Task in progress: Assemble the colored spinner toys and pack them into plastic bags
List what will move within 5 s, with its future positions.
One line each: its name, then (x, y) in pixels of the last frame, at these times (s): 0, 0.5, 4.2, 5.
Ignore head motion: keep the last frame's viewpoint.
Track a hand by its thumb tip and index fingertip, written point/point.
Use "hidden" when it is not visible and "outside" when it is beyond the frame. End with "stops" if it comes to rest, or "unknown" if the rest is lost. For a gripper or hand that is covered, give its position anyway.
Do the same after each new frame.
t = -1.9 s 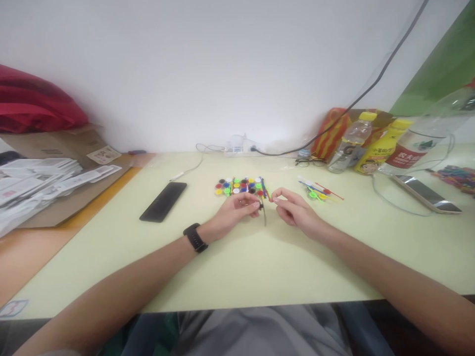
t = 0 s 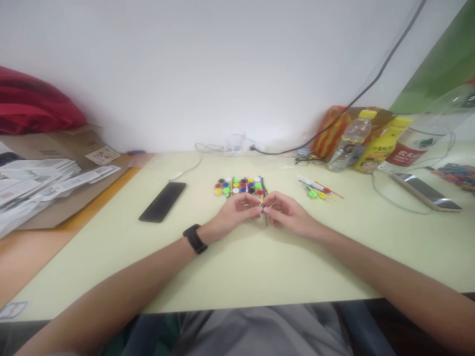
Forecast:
black spinner toy: (263, 209) (283, 195) (294, 194) (294, 194)
left hand: (263, 210)/(261, 207) (266, 218)/(262, 209) (268, 217)/(264, 214) (260, 208)/(257, 198)
right hand: (264, 210)/(265, 208) (284, 196)/(283, 188) unknown

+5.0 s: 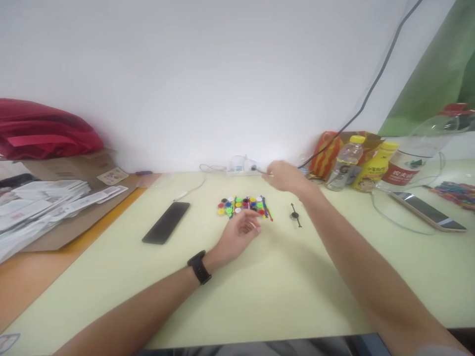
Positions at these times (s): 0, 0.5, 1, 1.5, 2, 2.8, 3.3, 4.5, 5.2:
clear plastic bag: (269, 178) (287, 207) (258, 191) (247, 195) (254, 192) (254, 191) (255, 185) (261, 174) (260, 176)
left hand: (264, 229)/(261, 219) (267, 184)/(266, 182) (251, 172)/(255, 166) (251, 167)/(253, 168) (251, 180)/(247, 183) (256, 185)/(255, 183) (257, 183)/(258, 176) (253, 197)/(258, 155) (260, 190)/(268, 151)
right hand: (264, 177)/(268, 177) (285, 173)/(275, 180) (267, 165)/(263, 169) (258, 192)/(257, 188) (267, 174)/(273, 175) (266, 172)/(272, 171) (267, 165)/(273, 166) (277, 152)/(276, 158) (287, 134)/(257, 158)

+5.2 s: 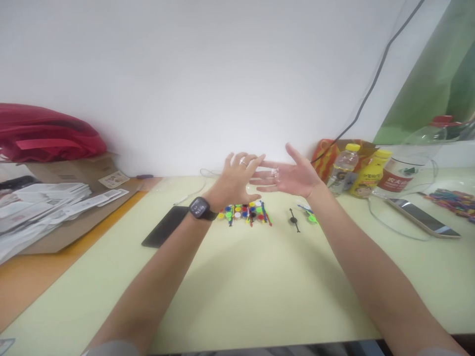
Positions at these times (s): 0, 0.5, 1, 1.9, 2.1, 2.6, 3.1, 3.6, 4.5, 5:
black spinner toy: (294, 220) (294, 220) (294, 220) (282, 162) (272, 176) (251, 199) (251, 202) stops
white spinner toy: (315, 209) (315, 209) (315, 209) (315, 209) (315, 209) (315, 209) (315, 209) (282, 169) (270, 185) (261, 200)
clear plastic bag: (260, 181) (254, 186) (255, 189) (255, 191) (256, 191) (255, 196) stops
left hand: (259, 195)/(267, 158) (252, 196)/(260, 169) (252, 200)/(254, 179) (252, 198)/(263, 185) (253, 197)/(265, 184) (255, 197)/(267, 188) stops
right hand: (285, 142)/(257, 164) (270, 169)/(269, 181) (291, 218)/(290, 213) (288, 158)/(291, 156) (278, 171)/(279, 169) (283, 180)/(282, 179) (303, 204)/(298, 202) (288, 160)/(288, 158) (276, 185)/(278, 186) (281, 195)/(282, 195)

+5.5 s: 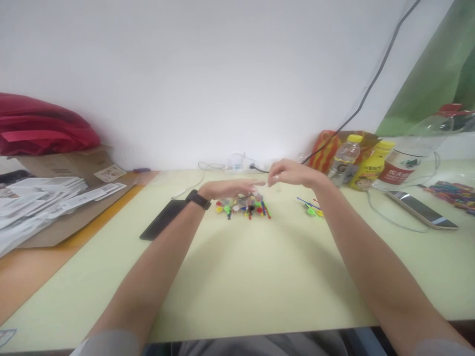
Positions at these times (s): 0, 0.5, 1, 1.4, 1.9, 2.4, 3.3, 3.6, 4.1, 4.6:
white spinner toy: (256, 193) (254, 193) (249, 199) (248, 200) (248, 200) (247, 197) hidden hidden hidden (262, 202)
blue spinner toy: (307, 204) (307, 204) (307, 204) (307, 204) (306, 190) (281, 170) (257, 184) (251, 191) (246, 196) (269, 215)
clear plastic bag: (255, 191) (255, 189) (254, 191) (255, 193) (254, 194) (253, 191) (254, 185) (252, 189) (252, 192) (268, 202)
left hand: (257, 191)/(268, 184) (257, 188)/(269, 184) (256, 191)/(269, 184) (255, 192)/(269, 186) (256, 191)/(269, 185) (256, 188)/(269, 182) (256, 185)/(270, 184) (256, 186)/(267, 187) (257, 181)/(265, 190) (255, 212)/(275, 204)
right hand: (271, 184)/(272, 187) (270, 173)/(271, 177) (267, 185)/(262, 190) (304, 200)/(303, 197) (306, 187)/(304, 186) (290, 159)/(294, 159) (265, 180)/(265, 179) (262, 188)/(255, 183) (269, 171)/(257, 179) (277, 174)/(280, 179)

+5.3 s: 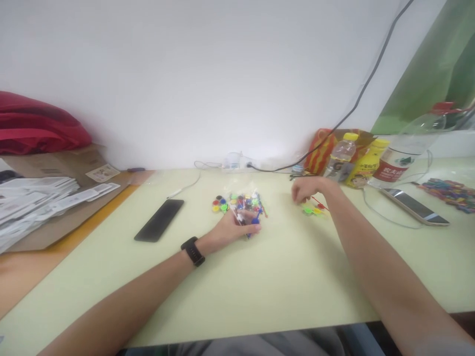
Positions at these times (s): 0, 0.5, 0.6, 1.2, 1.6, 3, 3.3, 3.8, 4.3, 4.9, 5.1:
green spinner toy: (307, 210) (294, 184) (289, 177) (285, 250) (285, 250) (253, 195) (261, 209) (252, 204) (254, 219) stops
red spinner toy: (320, 206) (320, 206) (320, 206) (320, 206) (320, 206) (320, 206) (320, 206) (320, 206) (311, 188) (255, 190) (260, 200)
left hand: (261, 227)/(257, 221) (262, 231)/(257, 225) (262, 232)/(257, 225) (262, 232)/(260, 220) (259, 225)/(255, 214) (263, 230)/(261, 216) (263, 230)/(262, 217) (257, 222)/(256, 210) (260, 227)/(256, 218) (263, 228)/(260, 222) (264, 228)/(260, 221)
right hand: (299, 206)/(298, 203) (290, 176)/(292, 175) (290, 163)/(292, 163) (265, 176)/(264, 177) (299, 257)/(293, 249) (264, 187)/(266, 187) (267, 186)/(265, 186) (294, 182)/(295, 182) (306, 185)/(305, 184) (259, 185)/(253, 186) (265, 192)/(256, 192)

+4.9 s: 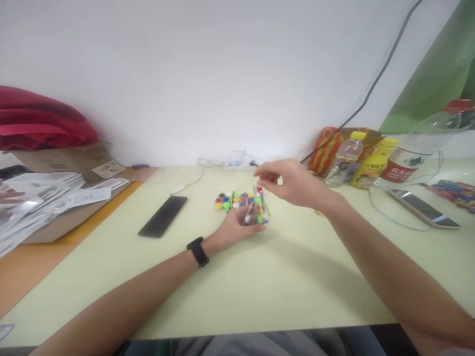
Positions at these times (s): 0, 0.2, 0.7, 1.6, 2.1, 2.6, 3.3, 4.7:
white spinner toy: (247, 218) (248, 217) (248, 217) (251, 219) (250, 218) (250, 217) (251, 215) (259, 243)
blue spinner toy: (260, 222) (260, 223) (261, 224) (262, 225) hidden hidden (259, 226) (264, 256)
green spinner toy: (260, 219) (260, 218) (259, 215) (262, 220) (261, 217) hidden hidden (263, 250)
red spinner toy: (260, 188) (264, 199) (264, 214) (266, 217) (266, 214) (267, 215) (268, 217) (276, 246)
yellow spinner toy: (318, 212) (318, 212) (318, 212) (272, 173) (258, 186) (245, 215) (245, 211) (251, 240)
clear plastic bag: (252, 208) (252, 208) (252, 207) (254, 210) (254, 208) (252, 209) (257, 214) (263, 238)
left hand: (267, 227)/(263, 220) (267, 227)/(263, 220) (267, 228)/(266, 217) (269, 232)/(268, 221) (268, 226)/(265, 217) (264, 225)/(258, 218) (265, 221)/(264, 211) (254, 219)/(250, 217)
right hand: (263, 183)/(257, 184) (269, 191)/(260, 190) (282, 179)/(283, 183) (275, 160)/(280, 161) (261, 180)/(260, 183) (243, 197)/(249, 206) (262, 199)/(267, 205) (270, 213)/(272, 220)

